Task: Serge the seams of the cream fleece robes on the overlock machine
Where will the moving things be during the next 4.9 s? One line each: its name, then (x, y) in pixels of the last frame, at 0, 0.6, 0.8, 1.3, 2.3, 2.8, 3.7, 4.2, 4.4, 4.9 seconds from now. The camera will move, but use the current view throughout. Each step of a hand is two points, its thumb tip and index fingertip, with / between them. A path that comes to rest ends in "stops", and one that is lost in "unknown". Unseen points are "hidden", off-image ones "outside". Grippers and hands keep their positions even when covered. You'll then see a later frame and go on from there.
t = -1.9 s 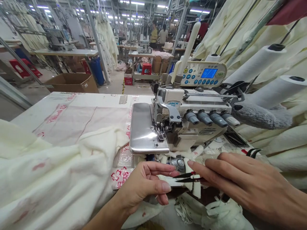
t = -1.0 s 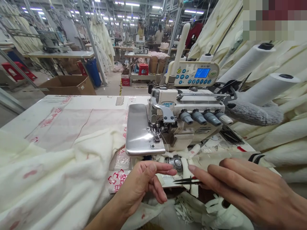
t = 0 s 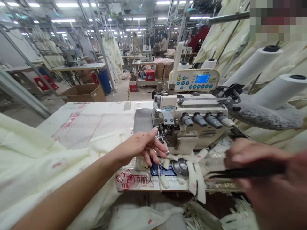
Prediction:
black metal tweezers: (249, 172) (196, 164) (196, 165) (196, 165) (175, 158) (171, 155) (169, 153) (172, 154) (178, 154) (179, 162)
left hand: (159, 129)/(166, 152) (163, 128)/(163, 153) (164, 129)/(163, 153) (163, 129)/(163, 152) (153, 128)/(150, 138) (153, 129)/(150, 139) (153, 129)/(150, 140) (153, 129)/(148, 140) (154, 130)/(151, 137) (160, 133)/(156, 140)
right hand: (306, 160)/(227, 161) (179, 161)/(186, 158) (179, 161)/(187, 159) (178, 160)/(185, 160) (165, 145)/(165, 144) (164, 144)/(162, 143) (162, 143)/(160, 140) (163, 143)/(162, 142) (166, 143)/(168, 144) (164, 151)/(166, 151)

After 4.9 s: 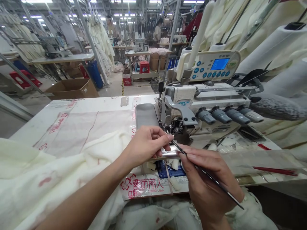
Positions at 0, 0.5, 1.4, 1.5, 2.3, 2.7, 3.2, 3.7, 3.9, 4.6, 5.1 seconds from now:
black metal tweezers: (207, 174) (212, 165) (192, 159) (192, 159) (190, 157) (190, 158) (191, 157) (195, 159) (198, 158) (198, 155) (194, 152)
left hand: (174, 135)/(168, 143) (164, 123)/(161, 133) (163, 125)/(160, 135) (163, 125)/(160, 135) (163, 126)/(160, 136) (163, 126)/(159, 136) (162, 126)/(159, 137) (162, 127)/(158, 137) (161, 127)/(158, 138) (159, 126)/(158, 137) (158, 127)/(156, 138)
right hand: (182, 157)/(188, 159) (187, 148)/(194, 151) (177, 145)/(178, 146) (177, 145)/(178, 145) (176, 143)/(175, 143) (176, 143)/(176, 143) (177, 144)/(177, 143) (178, 147)/(180, 144) (180, 147)/(182, 147) (180, 143)/(178, 142) (179, 145)/(177, 143)

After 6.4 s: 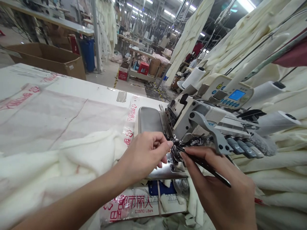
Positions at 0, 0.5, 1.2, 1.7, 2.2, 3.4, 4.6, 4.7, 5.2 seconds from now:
black metal tweezers: (204, 165) (198, 156) (220, 177) (235, 200) (210, 187) (211, 192) (220, 198) (227, 206) (225, 190)
left hand: (172, 143)/(169, 155) (172, 142)/(166, 155) (170, 141)/(166, 154) (175, 146)/(170, 141) (169, 145)/(170, 152) (167, 141)/(166, 146) (166, 143)/(165, 148) stops
right hand: (186, 156)/(186, 153) (183, 150)/(182, 151) (216, 197)/(220, 186) (205, 175)/(216, 183) (193, 171)/(199, 175) (195, 177)/(198, 178) (195, 177)/(202, 181) (197, 179)/(207, 185) (197, 169)/(214, 176)

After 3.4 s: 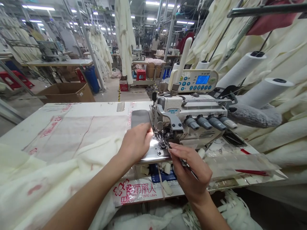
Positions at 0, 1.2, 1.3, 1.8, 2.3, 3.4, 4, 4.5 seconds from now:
black metal tweezers: (183, 162) (186, 164) (190, 168) (188, 157) (183, 156) (187, 153) (186, 153) (187, 151)
right hand: (174, 155)/(170, 153) (172, 154)/(170, 153) (173, 155)/(172, 155) (173, 147)/(176, 147) (170, 146)/(170, 147) (173, 143)/(175, 145) (173, 142)/(174, 144) (173, 140)/(174, 142)

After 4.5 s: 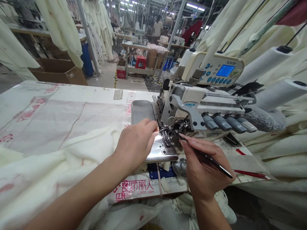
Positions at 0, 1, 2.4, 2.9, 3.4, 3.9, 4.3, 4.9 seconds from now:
black metal tweezers: (205, 156) (196, 160) (199, 168) (198, 160) (203, 154) (212, 147) (202, 140) (206, 142)
left hand: (154, 131)/(154, 135) (151, 131)/(152, 138) (155, 130)/(155, 134) (155, 131)/(155, 134) (155, 131)/(155, 135) (155, 131)/(155, 134) (154, 129)/(154, 133) (169, 137)/(170, 135)
right hand: (185, 140)/(189, 144) (179, 150)/(180, 149) (182, 152)/(183, 152) (180, 147)/(182, 148) (183, 145)/(181, 144) (186, 139)/(191, 140) (193, 136)/(198, 138) (195, 136)/(198, 138)

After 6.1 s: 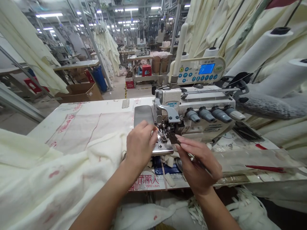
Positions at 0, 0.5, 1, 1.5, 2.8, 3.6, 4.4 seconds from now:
black metal tweezers: (193, 157) (187, 149) (186, 150) (185, 155) (188, 149) (260, 151) (234, 120)
left hand: (155, 129)/(156, 133) (156, 131)/(158, 134) (157, 131)/(159, 132) (156, 131)/(158, 132) (155, 131)/(158, 130) (132, 123)/(133, 124) (113, 129)/(111, 125)
right hand: (178, 146)/(179, 146) (175, 144)/(173, 144) (174, 145)/(171, 143) (173, 147)/(170, 144) (174, 140)/(172, 141) (248, 143)/(260, 143) (233, 112)/(240, 119)

